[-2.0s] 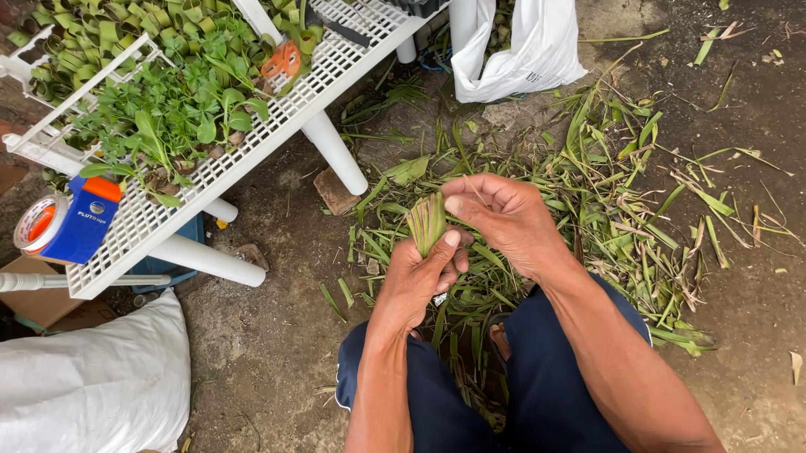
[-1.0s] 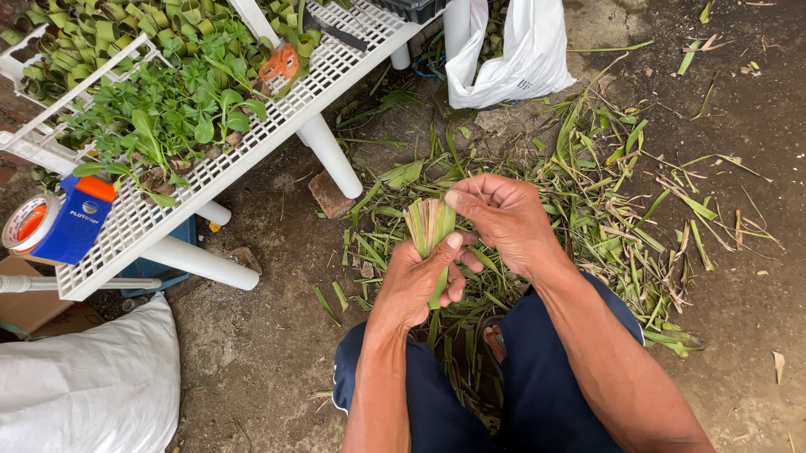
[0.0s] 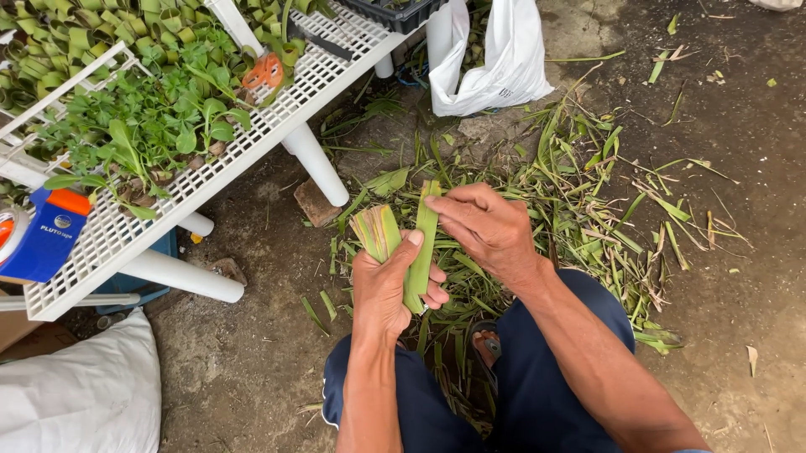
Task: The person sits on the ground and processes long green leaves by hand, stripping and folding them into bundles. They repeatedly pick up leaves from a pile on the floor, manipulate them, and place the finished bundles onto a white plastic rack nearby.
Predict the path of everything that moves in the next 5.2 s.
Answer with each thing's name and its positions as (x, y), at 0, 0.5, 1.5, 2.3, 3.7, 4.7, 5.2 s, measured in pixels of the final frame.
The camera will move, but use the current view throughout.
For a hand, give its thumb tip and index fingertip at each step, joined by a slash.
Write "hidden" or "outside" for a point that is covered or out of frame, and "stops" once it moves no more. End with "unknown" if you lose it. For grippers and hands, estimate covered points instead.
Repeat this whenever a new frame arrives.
green leaf strip: (422, 245) (434, 247) (433, 225) (431, 228) (451, 232) (439, 235) (440, 239)
left hand: (418, 238)/(421, 249) (430, 238)/(429, 242) (422, 235)/(415, 216) (419, 236)/(417, 220) (421, 236)/(424, 229) (416, 227)/(411, 218) (421, 228)/(418, 219)
right hand: (441, 212)/(429, 200) (451, 206)/(435, 203) (442, 221)/(437, 212) (444, 230)/(446, 186) (448, 219)/(443, 215) (455, 236)/(445, 230) (445, 230)/(434, 223)

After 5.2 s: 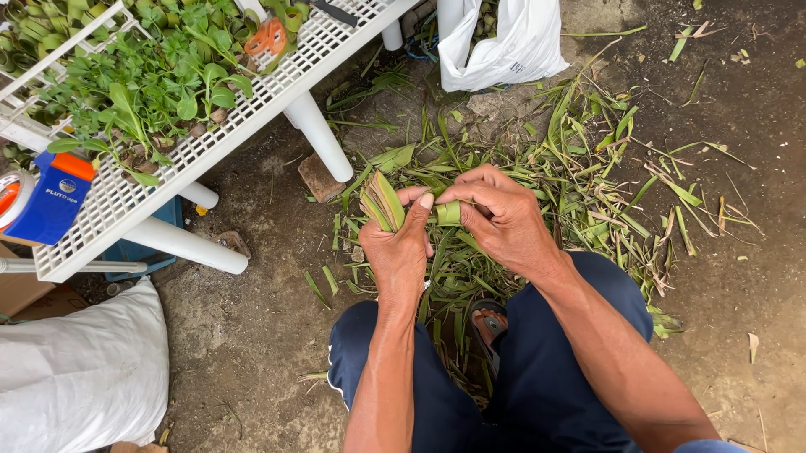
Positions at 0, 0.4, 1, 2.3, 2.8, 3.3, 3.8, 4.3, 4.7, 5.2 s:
bundle of green leaf strips: (383, 204) (387, 208) (410, 210) (375, 213) (375, 213) (397, 215) (406, 212) (428, 217) (394, 215) (399, 213)
green leaf strip: (446, 214) (447, 208) (452, 209) (437, 235) (437, 237) (449, 230) (501, 231) (487, 207) (468, 205) (457, 210)
left hand: (427, 203)/(424, 194) (429, 204)/(428, 196) (441, 206)/(441, 199) (421, 218)/(422, 221) (422, 218)/(423, 221) (441, 223)/(443, 222) (448, 211)/(458, 209) (472, 229)/(475, 224) (440, 213)/(444, 205) (437, 215)/(437, 198)
right hand: (451, 205)/(440, 197) (448, 201)/(450, 170) (459, 196)/(457, 189) (442, 201)/(425, 202) (436, 203)/(423, 204) (448, 194)/(441, 193) (465, 202)/(466, 196) (491, 186)/(489, 179) (467, 198)/(470, 191) (457, 208)/(455, 197)

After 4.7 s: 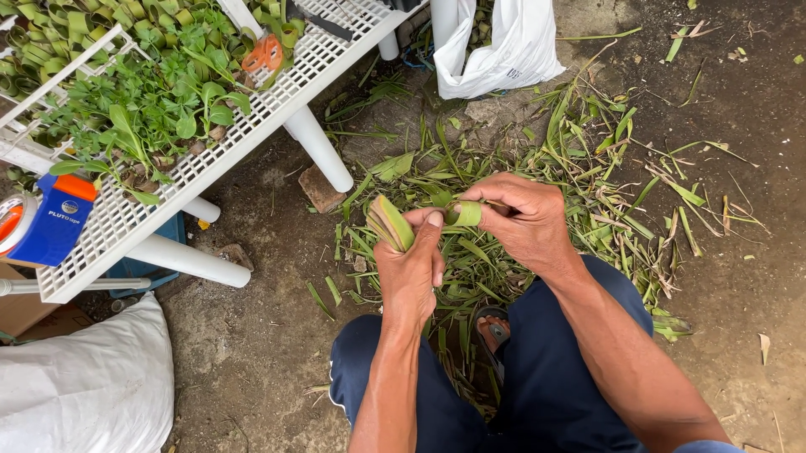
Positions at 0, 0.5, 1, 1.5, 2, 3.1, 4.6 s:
bundle of green leaf strips: (390, 224) (395, 222) (400, 221) (400, 222) (386, 219) (374, 220) (394, 233)
green leaf strip: (463, 213) (453, 217) (452, 227) (452, 226) (439, 220) (422, 207) (405, 205)
left hand: (436, 221)/(439, 213) (433, 223)/(433, 206) (432, 223)/(436, 208) (451, 230)/(444, 213) (440, 231)/(433, 224) (423, 221)/(417, 210) (404, 215)/(407, 204)
right hand: (461, 205)/(464, 199) (453, 216)/(450, 205) (454, 225)/(449, 213) (461, 218)/(455, 215) (461, 214)/(451, 204) (448, 226)/(431, 205) (427, 221)/(404, 208)

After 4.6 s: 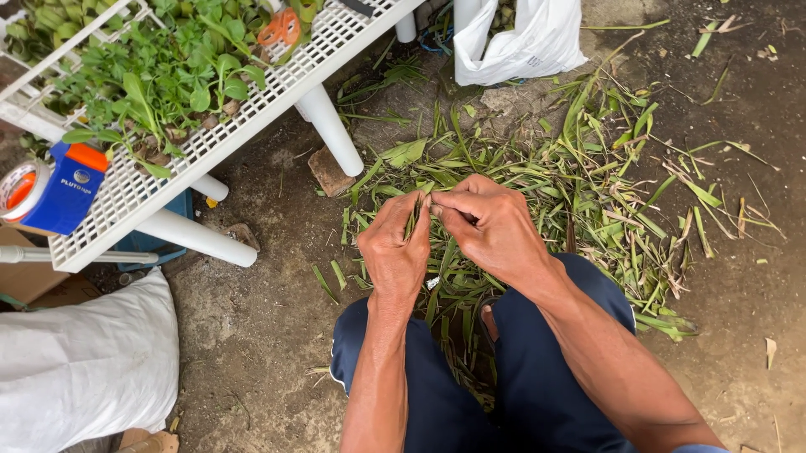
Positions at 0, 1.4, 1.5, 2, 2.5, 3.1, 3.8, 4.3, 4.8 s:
bundle of green leaf strips: (412, 220) (382, 205) (381, 207) (374, 207) (415, 217) (262, 195) (373, 147) (394, 165) (379, 167)
green leaf strip: (426, 193) (432, 203) (428, 207) (421, 202) (419, 189) (306, 146) hidden hidden hidden
left hand: (423, 202)/(427, 191) (424, 217)/(425, 206) (422, 221)/(423, 211) (415, 217)/(419, 202) (413, 204)/(421, 196) (318, 155)/(302, 157) (395, 140)/(395, 115) (403, 153)/(417, 136) (415, 183)/(422, 174)
right hand: (447, 209)/(425, 195) (446, 200)/(438, 197) (441, 204)/(435, 202) (436, 203)/(429, 198) (433, 195)/(427, 189) (445, 174)/(440, 166) (524, 165)/(514, 153) (459, 267)/(442, 281) (459, 166)/(450, 151)

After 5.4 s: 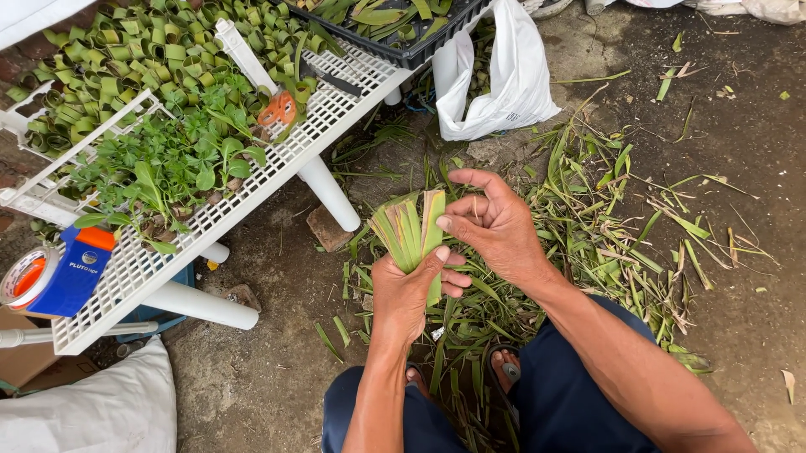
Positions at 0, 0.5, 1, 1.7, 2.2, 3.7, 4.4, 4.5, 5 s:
bundle of green leaf strips: (402, 233) (414, 224) (416, 219) (410, 219) (407, 222) (402, 222) (413, 229) (419, 229) (426, 228)
green leaf strip with brown tip: (433, 233) (456, 219) (500, 237) (473, 246) (463, 240) (485, 247) (485, 255) stops
left hand: (446, 249)/(449, 246) (456, 233)/(463, 233) (443, 226)/(457, 230) (460, 234)/(456, 226) (456, 234)/(452, 225) (435, 242)/(441, 242) (459, 246)/(460, 235) (465, 247)/(465, 238) (459, 251)/(462, 248)
right hand: (443, 224)/(455, 173) (481, 210)/(473, 185) (514, 206)/(502, 188) (474, 234)/(477, 203) (470, 239)/(467, 229) (478, 246)/(471, 238) (486, 221)/(486, 215) (482, 221)/(483, 215) (474, 227)/(474, 220)

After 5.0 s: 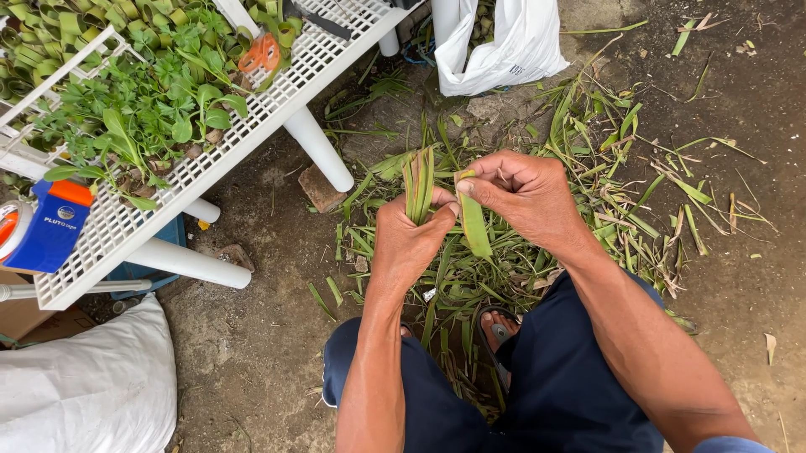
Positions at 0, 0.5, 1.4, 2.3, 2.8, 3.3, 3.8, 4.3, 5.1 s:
bundle of green leaf strips: (418, 185) (403, 181) (420, 186) (405, 186) (401, 188) (388, 187) (393, 189) (386, 184) (364, 184)
green leaf strip with brown tip: (474, 219) (462, 206) (495, 168) (460, 185) (454, 185) (439, 189) (442, 196) (437, 196) (420, 186)
left hand: (452, 211)/(455, 208) (439, 207)/(445, 207) (416, 219)/(407, 219) (452, 208)/(447, 206) (439, 206)/(446, 206) (422, 196)/(409, 168) (428, 200)/(436, 182) (440, 202)/(432, 194) (418, 186)/(410, 175)
right hand: (468, 185)/(469, 178) (464, 204)/(459, 197) (491, 164)/(487, 163) (476, 153)/(474, 115) (461, 162)/(460, 153) (448, 190)/(450, 164) (449, 190)/(444, 180) (447, 190)/(439, 187) (450, 200)/(434, 180)

